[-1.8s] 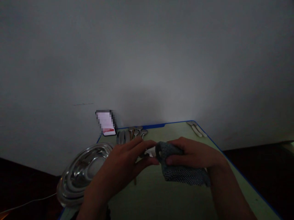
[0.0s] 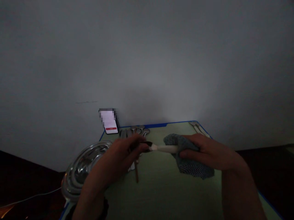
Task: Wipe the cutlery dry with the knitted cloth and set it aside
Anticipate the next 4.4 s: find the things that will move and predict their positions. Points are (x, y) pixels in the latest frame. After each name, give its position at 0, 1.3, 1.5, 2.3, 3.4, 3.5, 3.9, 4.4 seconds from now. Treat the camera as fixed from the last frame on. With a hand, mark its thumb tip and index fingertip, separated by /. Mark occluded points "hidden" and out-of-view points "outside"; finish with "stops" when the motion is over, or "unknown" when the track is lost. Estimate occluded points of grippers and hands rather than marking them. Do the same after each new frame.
grey-blue knitted cloth: (188, 159) (173, 151) (171, 150) (161, 153) (168, 168) (176, 167) (179, 169) (183, 162)
white-handled fork: (161, 148) (161, 148) (160, 146) hidden hidden (156, 159) (156, 157) (162, 154)
left hand: (145, 148)/(146, 147) (159, 154)/(165, 141) (155, 152)/(158, 145) (154, 156)/(152, 163) (153, 157)/(148, 166) (147, 154)/(143, 163) (152, 153)/(147, 163) (148, 152)/(147, 160)
right hand: (180, 154)/(181, 156) (163, 148)/(164, 148) (164, 147)/(167, 150) (158, 153)/(161, 155) (158, 168)/(161, 164) (163, 169)/(166, 164) (165, 164)/(169, 166) (170, 164)/(172, 160)

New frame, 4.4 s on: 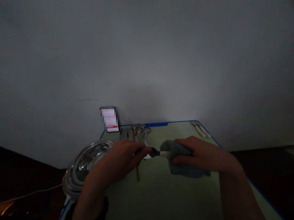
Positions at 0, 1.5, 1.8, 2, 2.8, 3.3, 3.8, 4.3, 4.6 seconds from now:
grey-blue knitted cloth: (184, 161) (178, 163) (169, 155) (164, 149) (173, 161) (185, 163) (173, 161) (167, 158) (171, 159)
white-handled fork: (163, 153) (158, 148) (155, 142) (155, 143) (155, 145) (163, 146) (158, 150) (160, 155) (163, 157)
left hand: (149, 150)/(148, 158) (152, 144)/(150, 147) (148, 143)/(145, 148) (153, 147)/(149, 153) (143, 143)/(136, 158) (147, 152)/(150, 136) (158, 157)/(158, 154) (162, 154)/(160, 157) (162, 154)/(160, 162)
right hand: (171, 163)/(172, 159) (163, 155)/(166, 157) (161, 150)/(165, 153) (159, 149)/(163, 152) (162, 156)/(161, 155) (172, 154)/(174, 158) (163, 157)/(164, 157) (165, 159)/(167, 156) (167, 158)/(170, 158)

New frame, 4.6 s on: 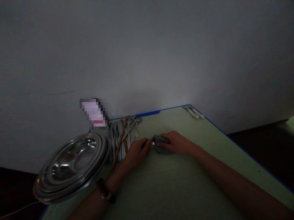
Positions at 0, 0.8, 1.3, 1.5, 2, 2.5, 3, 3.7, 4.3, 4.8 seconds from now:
grey-blue knitted cloth: (162, 144) (161, 147) (171, 153) (165, 155) (180, 154) (179, 165) (185, 158) (183, 150) stops
white-handled fork: (153, 144) (152, 141) (155, 144) (152, 146) (160, 148) (159, 154) (162, 150) (159, 142) (164, 140) (187, 103)
left hand: (152, 141)/(151, 149) (150, 140)/(150, 148) (154, 144)/(149, 151) (155, 147)/(151, 155) (156, 146)/(153, 156) (159, 154)/(156, 164) (154, 145)/(152, 156) (150, 139)/(151, 138) (146, 133)/(148, 137) (164, 140)/(164, 131)
right hand: (158, 144)/(161, 144) (157, 149)/(159, 148) (161, 151)/(165, 152) (158, 152)/(163, 155) (168, 151)/(168, 152) (163, 163)/(172, 163) (167, 152)/(173, 155) (168, 144)/(171, 146) (171, 151)/(161, 126) (187, 111)/(185, 109)

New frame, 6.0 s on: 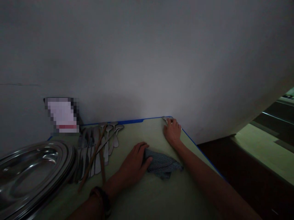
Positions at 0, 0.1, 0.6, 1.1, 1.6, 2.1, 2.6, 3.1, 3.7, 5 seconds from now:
grey-blue knitted cloth: (162, 164) (162, 164) (162, 164) (148, 168) (142, 159) (144, 149) (144, 150) (145, 145) (146, 145) (132, 150)
wooden chopstick: (93, 158) (93, 158) (94, 161) (95, 165) (96, 169) (105, 169) (114, 169) (103, 175) (110, 169) (121, 174)
left hand: (151, 158)/(150, 147) (151, 158)/(150, 145) (118, 148)/(114, 139) (106, 146)/(112, 143) (106, 147)/(113, 142) (108, 145)/(109, 138) (110, 144)/(110, 143) (106, 146)/(108, 141) (112, 148)/(112, 142) (133, 152)/(130, 160)
right hand: (167, 125)/(168, 120) (165, 128)/(167, 122) (142, 145)/(144, 141) (140, 155)/(138, 146) (138, 166)/(136, 147) (142, 153)/(140, 140) (141, 154)/(140, 141) (144, 150)/(145, 140) (145, 151)/(147, 142) (136, 145)/(135, 146)

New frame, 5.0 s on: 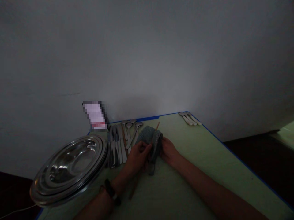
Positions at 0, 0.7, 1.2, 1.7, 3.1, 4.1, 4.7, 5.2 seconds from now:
grey-blue knitted cloth: (152, 141) (162, 131) (158, 132) (155, 133) hidden (149, 135) (158, 126) hidden
wooden chopstick: (145, 161) (158, 145) (154, 144) (154, 146) (153, 144) (146, 137) (152, 136) (149, 133)
left hand: (152, 144)/(150, 151) (157, 151)/(157, 149) (155, 150)/(156, 153) (156, 153)/(153, 162) (155, 150)/(156, 152) (147, 143)/(149, 148) (151, 145)/(153, 151) (146, 143)/(148, 147)
right hand: (155, 137)/(154, 139) (167, 120)/(164, 125) unknown

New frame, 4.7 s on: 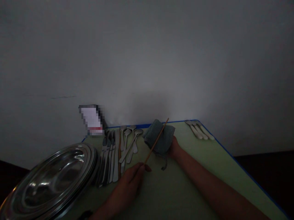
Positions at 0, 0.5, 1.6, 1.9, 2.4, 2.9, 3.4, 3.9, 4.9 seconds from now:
grey-blue knitted cloth: (159, 137) hidden (168, 136) (166, 136) (157, 142) (157, 142) (165, 138) (152, 145) (157, 143)
wooden chopstick: (151, 152) (147, 147) (154, 160) (154, 160) (152, 162) (153, 164) (154, 166) (151, 166) (154, 164)
left hand: (147, 166)/(150, 172) (142, 162)/(145, 166) (149, 174)/(152, 179) (150, 175)/(153, 180) (150, 176)/(153, 180) (153, 177)/(155, 177) (152, 178)/(153, 187) (153, 177)/(154, 176) (152, 178)/(157, 163)

